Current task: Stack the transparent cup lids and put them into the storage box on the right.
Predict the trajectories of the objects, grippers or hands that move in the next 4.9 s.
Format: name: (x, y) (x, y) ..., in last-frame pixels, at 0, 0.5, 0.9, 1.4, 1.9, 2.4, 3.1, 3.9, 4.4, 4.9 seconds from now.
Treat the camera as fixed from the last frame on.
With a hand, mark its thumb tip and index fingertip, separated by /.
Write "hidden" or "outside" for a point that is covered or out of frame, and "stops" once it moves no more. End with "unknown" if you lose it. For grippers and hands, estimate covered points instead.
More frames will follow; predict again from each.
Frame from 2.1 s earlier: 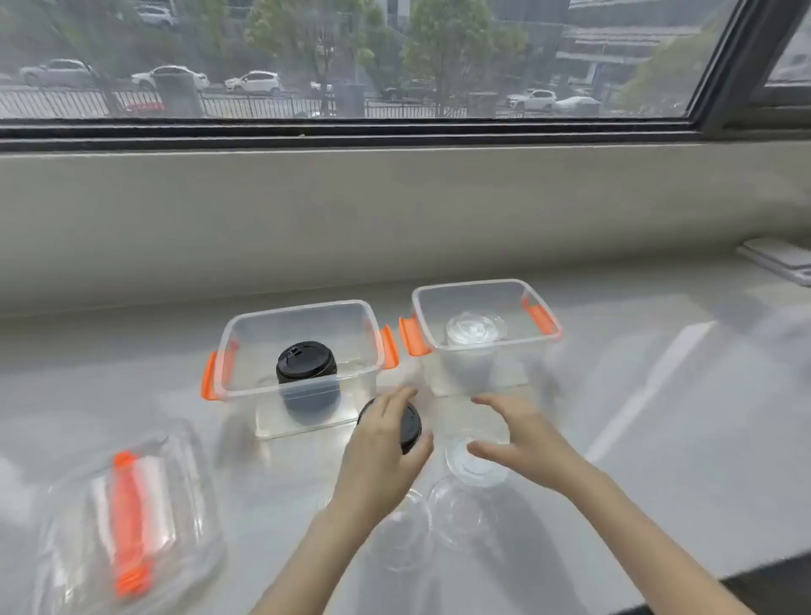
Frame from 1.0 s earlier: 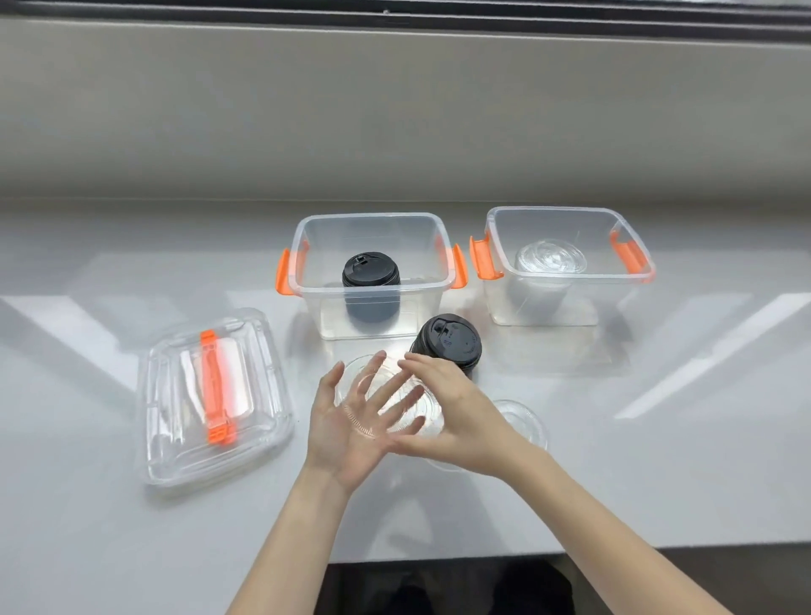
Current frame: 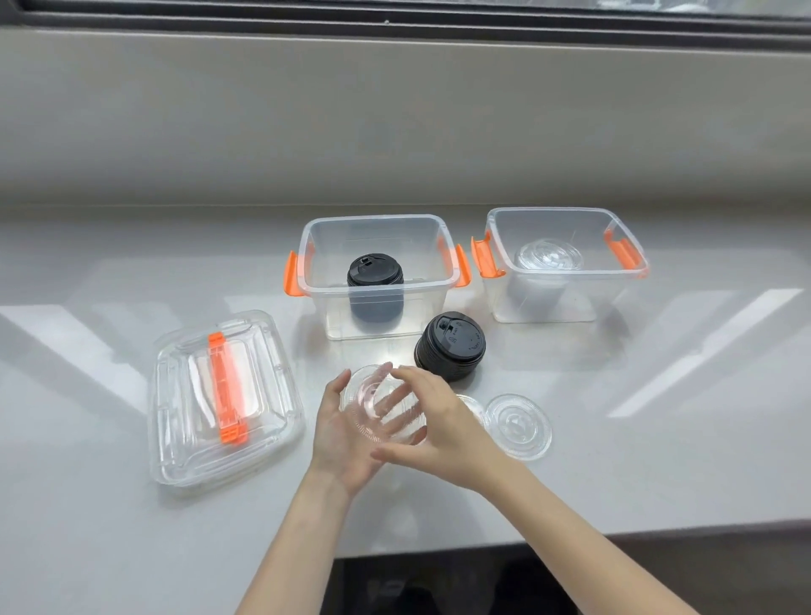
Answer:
transparent cup lid: (376, 406) (378, 434) (384, 424) (395, 403) (422, 426) (444, 413) hidden hidden hidden hidden
transparent cup lid: (383, 401) (378, 431) (384, 421) (395, 402) (422, 425) (443, 412) hidden hidden hidden hidden
transparent cup lid: (466, 416) (458, 428) (441, 379) (398, 400) (425, 423) (448, 409) hidden hidden hidden hidden
transparent cup lid: (517, 426) (517, 426) (517, 426) (517, 426) (517, 427) (487, 377) (504, 341) (567, 232) (548, 252) (548, 250)
left hand: (357, 370)/(396, 368) (357, 396)/(390, 399) (367, 389)/(396, 393) (372, 373)/(415, 373) (406, 392)/(429, 399) (427, 374)/(452, 388) (482, 309)/(519, 314) (553, 215)/(546, 214) (530, 239)/(529, 246) (520, 219)/(535, 212)
right hand: (370, 453)/(385, 369) (479, 391)/(479, 390) (457, 361)/(457, 364) (401, 443)/(405, 442) (542, 401)/(541, 398) (512, 356)/(511, 351) (539, 332)/(533, 330) (603, 220)/(594, 222) (587, 232)/(575, 238) (553, 212)/(540, 205)

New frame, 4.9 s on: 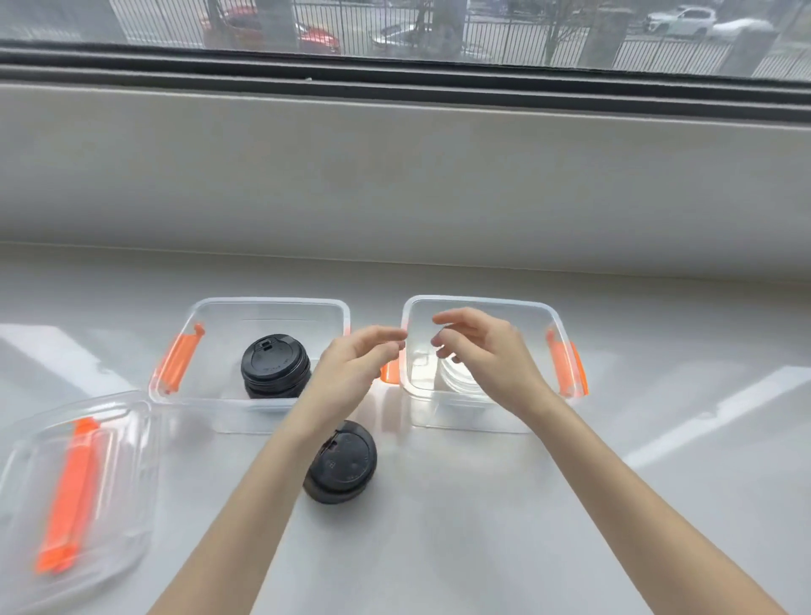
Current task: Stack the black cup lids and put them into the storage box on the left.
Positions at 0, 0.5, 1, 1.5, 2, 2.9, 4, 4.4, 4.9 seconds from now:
stack of black cup lids: (341, 462) (335, 463) (323, 477) (231, 342) (255, 343) (265, 358) stops
left hand: (395, 344)/(415, 337) (311, 470)/(293, 454) (298, 469)/(300, 470) (204, 322)/(214, 336) (239, 328)/(246, 339) (259, 343)/(260, 354) (265, 338)/(268, 355) (255, 324)/(243, 332) (338, 317)/(357, 324)
right hand: (444, 334)/(428, 324) (363, 449)/(369, 438) (344, 464)/(347, 468) (253, 325)/(271, 332) (273, 328)/(280, 347) (274, 343)/(278, 358) (274, 338)/(284, 352) (275, 319)/(298, 332) (394, 310)/(374, 305)

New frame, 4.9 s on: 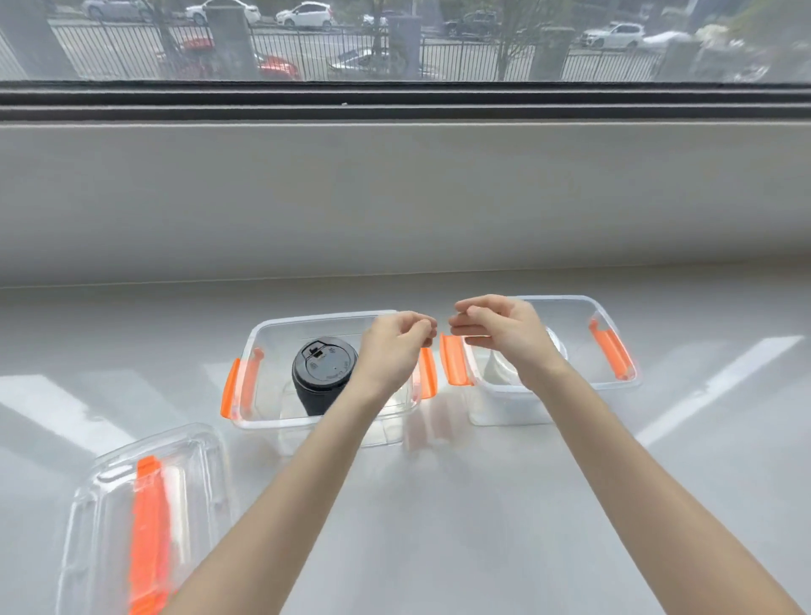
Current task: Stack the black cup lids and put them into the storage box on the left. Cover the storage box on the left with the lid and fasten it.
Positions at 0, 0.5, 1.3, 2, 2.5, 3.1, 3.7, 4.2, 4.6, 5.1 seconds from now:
clear box lid with orange handle: (148, 533) (148, 533) (148, 533) (148, 533) (148, 533) (148, 533) (148, 533) (167, 525) (152, 487) (233, 322)
left hand: (424, 324)/(444, 328) (511, 335)/(491, 328) (510, 345)/(502, 336) (509, 343)/(499, 347) (496, 354)/(494, 348) (477, 309)/(487, 302) (138, 509)/(133, 485) (116, 545)/(84, 540) (62, 514)/(44, 513) (37, 318)/(120, 290)
right hand: (473, 313)/(453, 310) (574, 335)/(578, 339) (542, 341)/(542, 346) (543, 344)/(538, 354) (539, 349)/(532, 360) (481, 298)/(465, 298) (241, 488)/(226, 488) (220, 541)/(220, 560) (202, 479)/(186, 504) (283, 387)/(241, 352)

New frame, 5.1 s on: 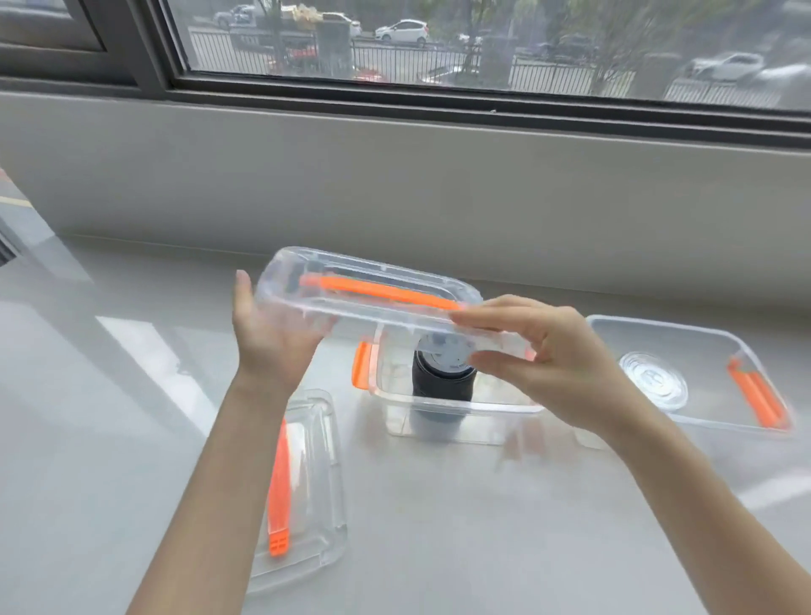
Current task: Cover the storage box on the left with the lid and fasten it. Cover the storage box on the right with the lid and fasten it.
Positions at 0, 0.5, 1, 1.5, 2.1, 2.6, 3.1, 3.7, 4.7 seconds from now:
clear box lid with orange handle: (387, 298) (456, 351) (453, 354) (444, 355) (446, 355) stops
clear box lid with orange handle: (279, 488) (279, 488) (279, 488) (279, 488) (279, 488) (279, 488) (279, 488) (279, 482) (620, 333)
left hand: (252, 266)/(308, 253) (390, 340)/(396, 313) (388, 340)/(357, 329) (378, 337)/(379, 338) (373, 332)/(375, 343) (371, 332)/(374, 339) (279, 368)/(298, 354) (220, 488)/(216, 476) (464, 275)/(501, 297)
right hand: (467, 360)/(443, 319) (508, 412)/(480, 394) (526, 351)/(524, 334) (515, 350)/(515, 339) (513, 353)/(527, 371) (532, 350)/(526, 318) (424, 370)/(409, 371) (353, 511)/(342, 512) (761, 409)/(752, 358)

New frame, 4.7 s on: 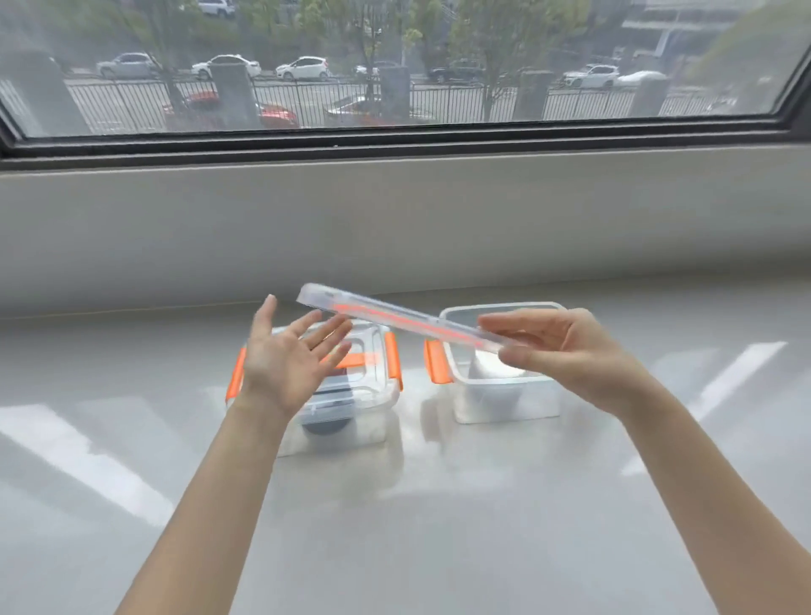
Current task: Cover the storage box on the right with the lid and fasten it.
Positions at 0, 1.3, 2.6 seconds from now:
clear box lid with orange handle: (408, 321) (505, 345) (495, 344)
left hand: (283, 296)/(330, 309) (453, 346)/(420, 347) (433, 341)/(419, 325)
right hand: (496, 358)/(479, 321) (575, 337)/(589, 330) (582, 343)/(571, 338)

